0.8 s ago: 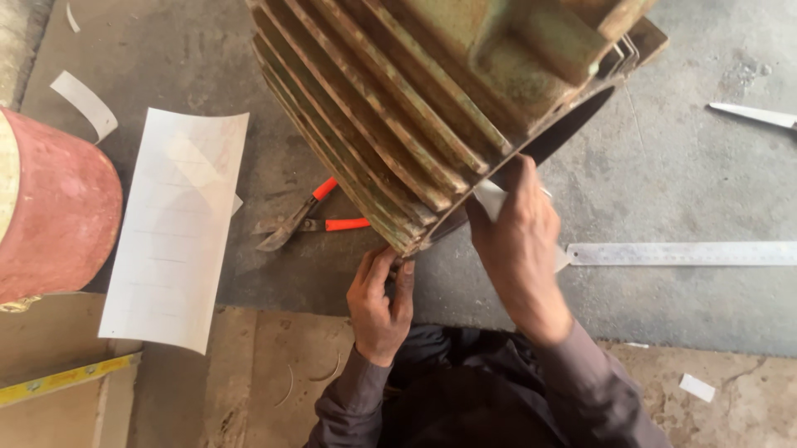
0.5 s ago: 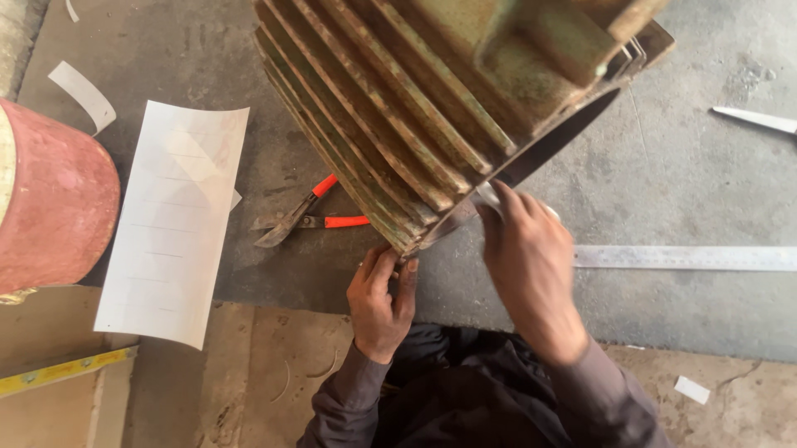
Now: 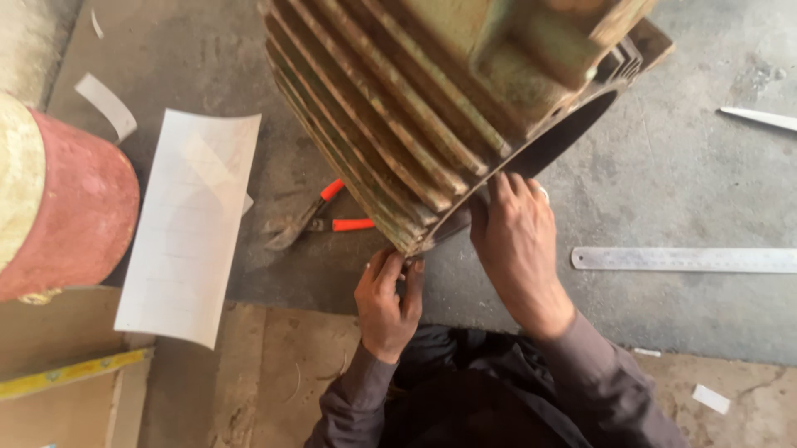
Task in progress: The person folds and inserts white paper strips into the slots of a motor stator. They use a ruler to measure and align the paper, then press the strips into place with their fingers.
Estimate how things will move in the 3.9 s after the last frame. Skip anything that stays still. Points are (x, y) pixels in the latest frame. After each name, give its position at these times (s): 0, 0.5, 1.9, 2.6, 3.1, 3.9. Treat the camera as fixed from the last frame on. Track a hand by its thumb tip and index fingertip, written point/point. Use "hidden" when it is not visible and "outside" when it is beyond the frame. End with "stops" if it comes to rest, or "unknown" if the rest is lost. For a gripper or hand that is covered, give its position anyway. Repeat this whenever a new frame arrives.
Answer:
folded white paper strip: (543, 194) (547, 195) (517, 210) hidden hidden hidden
right hand: (475, 197)/(493, 176) (479, 198)/(494, 183) (496, 183)/(499, 171) (433, 121)/(418, 82) (413, 66)/(385, 28) (505, 181)/(480, 154)

